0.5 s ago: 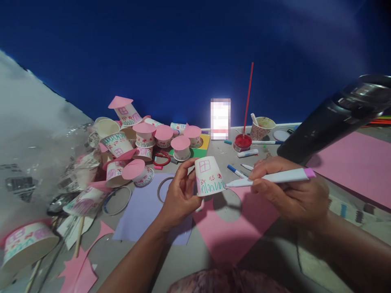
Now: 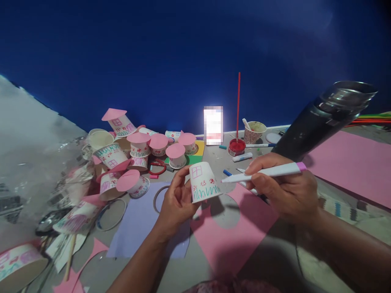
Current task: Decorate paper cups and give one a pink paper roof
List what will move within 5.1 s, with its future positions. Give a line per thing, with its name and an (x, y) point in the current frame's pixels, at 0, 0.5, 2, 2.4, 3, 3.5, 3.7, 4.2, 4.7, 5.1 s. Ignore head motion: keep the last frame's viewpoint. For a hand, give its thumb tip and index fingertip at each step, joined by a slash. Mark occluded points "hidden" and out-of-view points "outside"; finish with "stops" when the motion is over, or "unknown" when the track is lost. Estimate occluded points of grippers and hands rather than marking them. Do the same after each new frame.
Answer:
white marker with pink end: (265, 173) (240, 162) (253, 185) (260, 180) (266, 173) (268, 181) (265, 182) (271, 177) stops
left hand: (209, 203)/(195, 168) (212, 202)/(201, 169) (205, 196)/(195, 164) (208, 196)/(195, 165) (213, 198)/(193, 168) (216, 201)/(192, 169) (217, 201)/(194, 170) (219, 206)/(194, 169) (214, 208)/(191, 168) (215, 210)/(192, 169)
right hand: (249, 173)/(246, 176) (224, 195)/(219, 155) (238, 189)/(234, 191) (245, 182)/(241, 187) (255, 174)/(249, 181) (252, 182)/(247, 188) (251, 182)/(247, 190) (255, 177)/(252, 185) stops

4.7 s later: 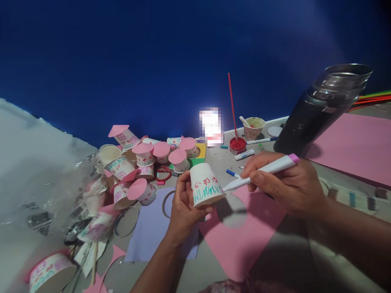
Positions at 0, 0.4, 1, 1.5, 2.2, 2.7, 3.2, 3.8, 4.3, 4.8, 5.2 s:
white paper cup with drawn windows and grass: (205, 185) (206, 186) (204, 185) (202, 185) (202, 186) (201, 186) (209, 188) (211, 194) (200, 184) (202, 185) (205, 183)
white marker with pink end: (261, 173) (261, 175) (265, 170) (263, 171) (263, 177) (263, 173) (227, 174) (225, 174) (251, 187) (249, 187) (268, 163)
left hand: (215, 210)/(191, 173) (216, 212)/(193, 174) (212, 210)/(192, 173) (211, 210)/(194, 172) (209, 210)/(201, 173) (205, 207)/(201, 175) (216, 213)/(211, 174) (208, 218)/(197, 174) (202, 203)/(182, 170) (203, 204)/(184, 171) (206, 201)/(188, 170)
right hand: (247, 173)/(246, 182) (247, 175)/(245, 184) (249, 168)/(250, 181) (247, 171)/(249, 184) (244, 179)/(243, 186) (246, 176)/(240, 180) (217, 212)/(214, 167) (225, 213)/(210, 176) (240, 193)/(230, 196) (236, 193)/(228, 196) (253, 167)/(243, 165)

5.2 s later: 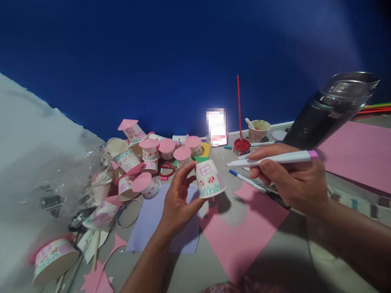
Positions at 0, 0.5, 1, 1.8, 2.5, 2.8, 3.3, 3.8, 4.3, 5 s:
white paper cup with drawn windows and grass: (209, 178) (230, 185) (230, 191) (230, 191) (230, 191) (230, 191) (230, 185) (223, 180) (225, 182) (224, 183)
white marker with pink end: (273, 160) (291, 147) (266, 159) (247, 169) (247, 174) (264, 138) (256, 169) hidden hidden hidden
small pink marker cap: hidden hidden hidden (212, 185) (216, 186) (234, 146) (234, 164) hidden hidden hidden
left hand: (209, 196)/(194, 165) (226, 197)/(225, 175) (211, 194)/(216, 191) (213, 186)/(216, 186) (218, 187)/(222, 186) (220, 183)/(213, 162) (227, 200)/(227, 172) (224, 196)/(213, 166) (225, 199)/(215, 165) (221, 198)/(216, 168)
right hand: (258, 163)/(249, 161) (276, 147)/(264, 148) (250, 161)/(246, 167) (241, 169)/(239, 171) (233, 176)/(236, 180) (256, 139)/(254, 139) (256, 165)/(254, 165) (243, 190)/(225, 152) (237, 196)/(220, 166) (234, 200)/(217, 166)

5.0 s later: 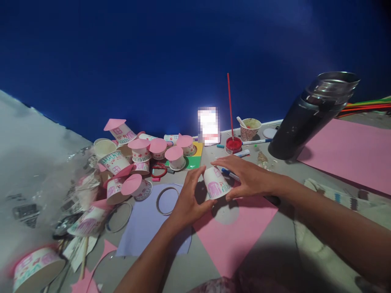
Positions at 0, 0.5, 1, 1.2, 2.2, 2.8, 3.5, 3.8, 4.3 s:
white paper cup with drawn windows and grass: (216, 182) (204, 173) (207, 177) (207, 176) (208, 171) stops
black-handled scissors: (272, 199) (272, 199) (272, 199) (272, 199) (272, 199) (272, 199) (273, 190) (274, 188) (274, 184)
left hand: (213, 198)/(208, 168) (202, 190)/(193, 163) (208, 197)/(201, 166) (205, 197)/(197, 162) (202, 222)/(208, 215) (202, 238)/(208, 233) (223, 235)/(229, 237) (224, 245)/(225, 233) (222, 240)/(226, 232)
right hand: (225, 199)/(208, 166) (225, 168)/(222, 156) (219, 196)/(211, 163) (219, 192)/(211, 161) (255, 100)/(257, 105) (232, 194)/(229, 197) (251, 177)/(255, 176) (263, 174)/(269, 178) (286, 187)/(284, 187)

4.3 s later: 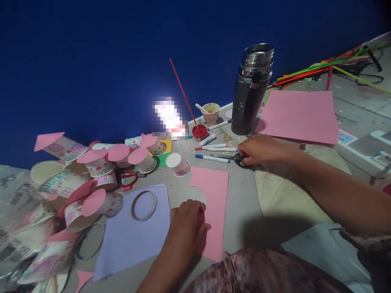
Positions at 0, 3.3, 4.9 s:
black-handled scissors: (239, 160) (205, 176) (208, 180)
pink paper sheet with round cutouts: (213, 208) (170, 169) (169, 173)
left hand: (203, 223)/(205, 215) (174, 175)/(176, 177) (171, 177)/(171, 178)
right hand: (248, 159)/(247, 159) (211, 192)/(216, 202) (213, 194)/(222, 203)

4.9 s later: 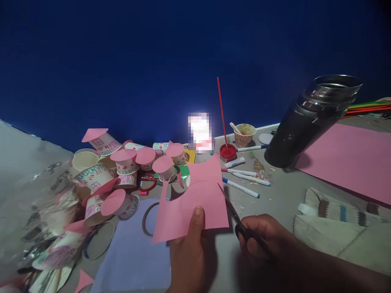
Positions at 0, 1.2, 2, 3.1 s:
black-handled scissors: (239, 222) (238, 225) (238, 227) (239, 231)
left hand: (196, 203)/(193, 199) (193, 205)/(191, 202) (196, 207)/(192, 207) (192, 210)/(193, 213)
right hand: (246, 246)/(249, 254) (244, 253)/(251, 260) (240, 262)/(251, 261) (241, 264)/(254, 265)

